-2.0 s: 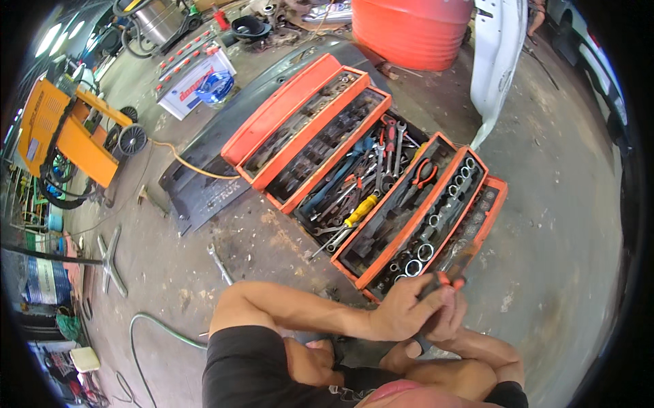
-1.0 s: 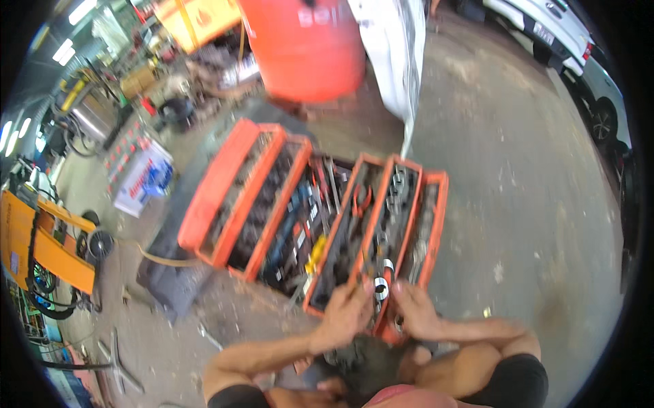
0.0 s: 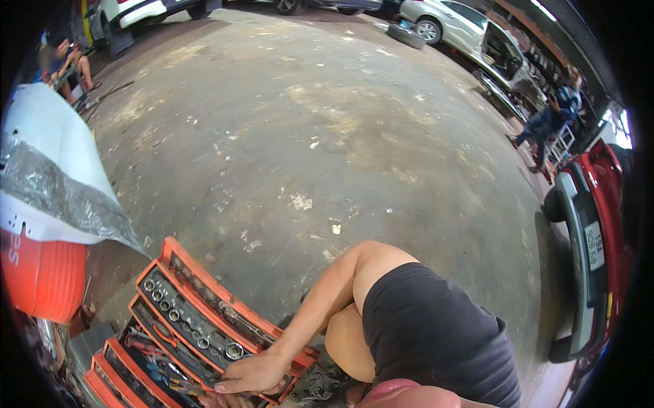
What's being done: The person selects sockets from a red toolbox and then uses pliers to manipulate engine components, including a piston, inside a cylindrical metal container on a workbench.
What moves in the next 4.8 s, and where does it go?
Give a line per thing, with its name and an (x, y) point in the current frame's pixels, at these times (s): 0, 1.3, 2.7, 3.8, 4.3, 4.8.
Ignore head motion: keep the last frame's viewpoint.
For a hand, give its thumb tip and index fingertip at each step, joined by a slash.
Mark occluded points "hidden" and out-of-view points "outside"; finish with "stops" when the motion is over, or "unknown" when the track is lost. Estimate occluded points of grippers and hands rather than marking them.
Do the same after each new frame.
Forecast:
orange and black pliers: (204, 391) hidden outside (56, 72) (59, 80) (61, 75)

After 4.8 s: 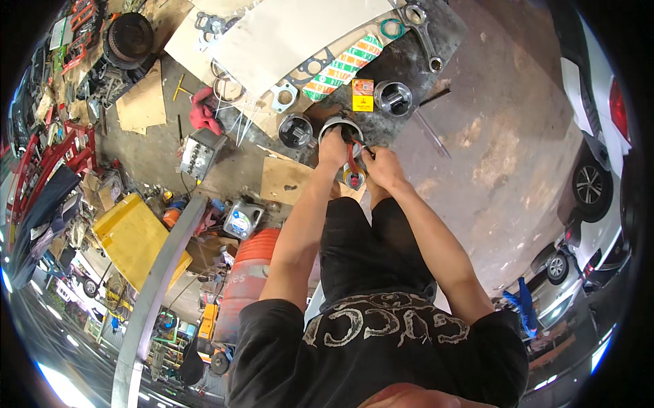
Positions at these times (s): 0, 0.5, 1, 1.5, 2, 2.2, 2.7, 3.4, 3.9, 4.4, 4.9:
orange and black pliers: (352, 146) (353, 145) (352, 144) (351, 146) (348, 142) (347, 142) (353, 144) (347, 139) (352, 153) (350, 160) (354, 168)
left hand: (344, 144)/(337, 129) (343, 145)/(349, 132) (344, 147)/(346, 131) (339, 134)/(334, 124) (342, 144)/(342, 131) (341, 150)/(339, 135) (340, 135)/(333, 122) (336, 155)/(329, 149) (339, 158)/(353, 170) (344, 170)/(360, 172) (347, 167)/(353, 185)
right hand: (364, 151)/(369, 154) (362, 155)/(366, 158) (360, 154)/(363, 165) (357, 154)/(363, 162) (349, 172)/(352, 164) (350, 174)/(354, 167) (348, 168)/(360, 162) (362, 145)/(372, 154) (363, 162)/(366, 173) (365, 168)/(366, 179) (366, 162)/(382, 184)

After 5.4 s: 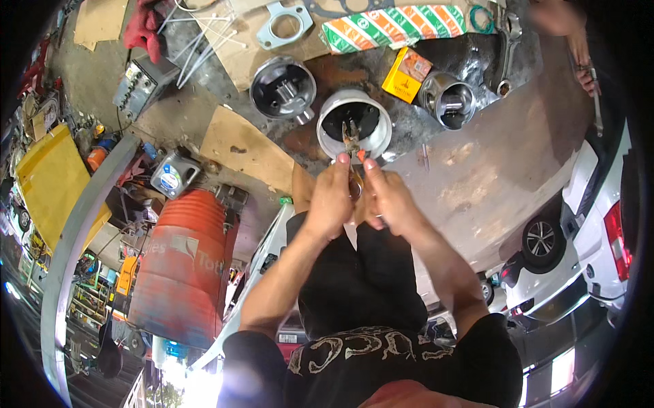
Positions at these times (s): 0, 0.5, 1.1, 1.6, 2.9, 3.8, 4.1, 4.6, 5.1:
orange and black pliers: (354, 153) (357, 156) (362, 145) (363, 138) (365, 150) (369, 157) (363, 159) (361, 165) (372, 158)
left hand: (342, 157)/(349, 187) (343, 161)/(359, 188) (338, 133)/(339, 111) (345, 162)/(346, 114) (351, 186)/(354, 130) (343, 136)/(341, 120) (337, 171)/(347, 141) (332, 155)/(344, 127) (354, 122)/(350, 112)
right hand: (371, 163)/(372, 202) (383, 163)/(380, 198) (380, 149)/(382, 185) (383, 143)/(383, 177) (389, 161)/(386, 193) (393, 169)/(388, 198) (382, 178)/(377, 201) (375, 196)/(370, 200) (370, 201)/(378, 191)

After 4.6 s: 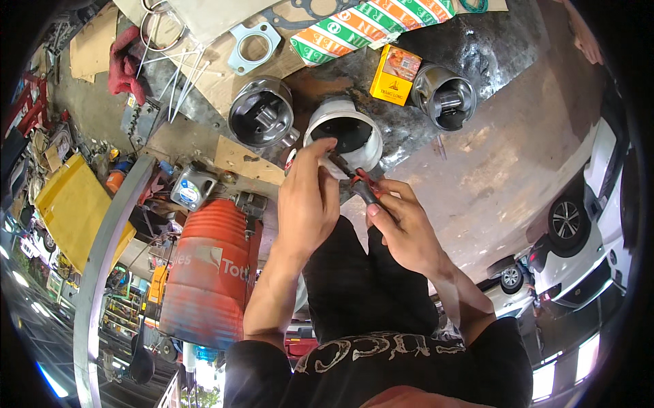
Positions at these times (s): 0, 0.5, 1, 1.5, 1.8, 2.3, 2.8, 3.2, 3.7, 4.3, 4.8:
orange and black pliers: (357, 177) (368, 169) (365, 170) (374, 167) (373, 164) (372, 162) (361, 164) (364, 160) stops
left hand: (322, 173)/(331, 143) (343, 134)/(340, 122) (342, 203)/(357, 162) (338, 176)/(343, 144) (347, 144)/(338, 119) (352, 200)/(357, 150) (337, 155)/(323, 120) (344, 144)/(325, 119) (339, 166)/(325, 143) (342, 179)/(317, 139) (362, 202)/(347, 151)
right hand: (372, 210)/(370, 212) (368, 215)/(378, 202) (365, 218)/(376, 207) (373, 215)/(385, 206) (376, 212)/(386, 202) (380, 209)/(385, 195) (372, 213)/(379, 201) (368, 207)/(378, 196) (365, 204)/(378, 195) (363, 203)/(375, 194) (365, 203)/(369, 192)

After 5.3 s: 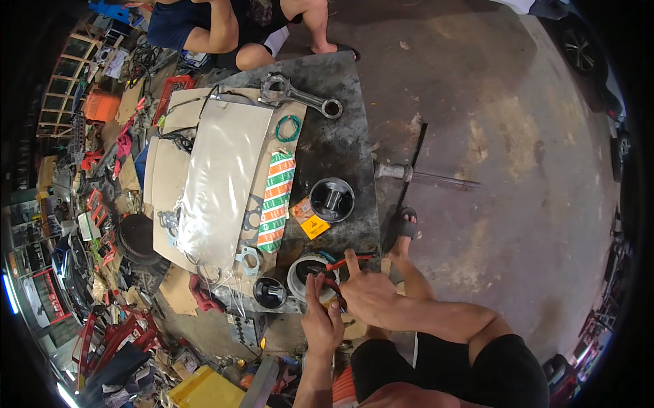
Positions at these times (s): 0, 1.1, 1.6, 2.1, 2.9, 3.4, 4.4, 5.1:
left hand: (335, 297)/(306, 275) (318, 267)/(312, 262) (331, 295)/(315, 274) (342, 297)/(319, 275) (337, 293)/(316, 272) (332, 285)/(312, 264) (309, 267)/(308, 267) (328, 290)/(315, 271)
right hand: (355, 299)/(357, 290) (348, 298)/(340, 260) (354, 298)/(353, 283) (354, 296)/(357, 286) (352, 297)/(356, 286) (337, 298)/(345, 282) (352, 296)/(350, 285) (352, 296)/(352, 284)

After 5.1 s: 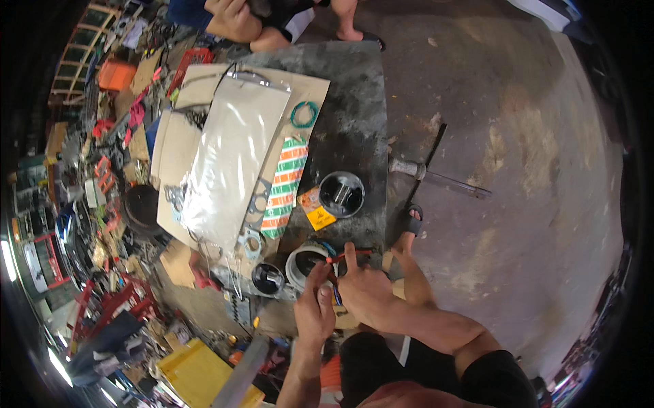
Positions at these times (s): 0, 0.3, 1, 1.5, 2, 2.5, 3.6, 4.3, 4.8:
orange and black pliers: (329, 266) (337, 253) (330, 260) (337, 268) (336, 267) (336, 274) (339, 285) (340, 282) (347, 289)
left hand: (327, 284)/(317, 262) (301, 266)/(313, 264) (328, 307)/(305, 273) (317, 281)/(306, 273) (331, 303)/(314, 279) (333, 302)/(314, 281) (335, 301)/(349, 300) (338, 295)/(353, 302) (342, 300)/(357, 306)
right hand: (349, 291)/(351, 280) (353, 284)/(358, 274) (345, 291)/(354, 281) (352, 269)/(353, 278) (355, 260)/(373, 277) (350, 275)/(354, 289) (358, 284)/(377, 305) (355, 281)/(376, 303) (361, 285)/(380, 306)

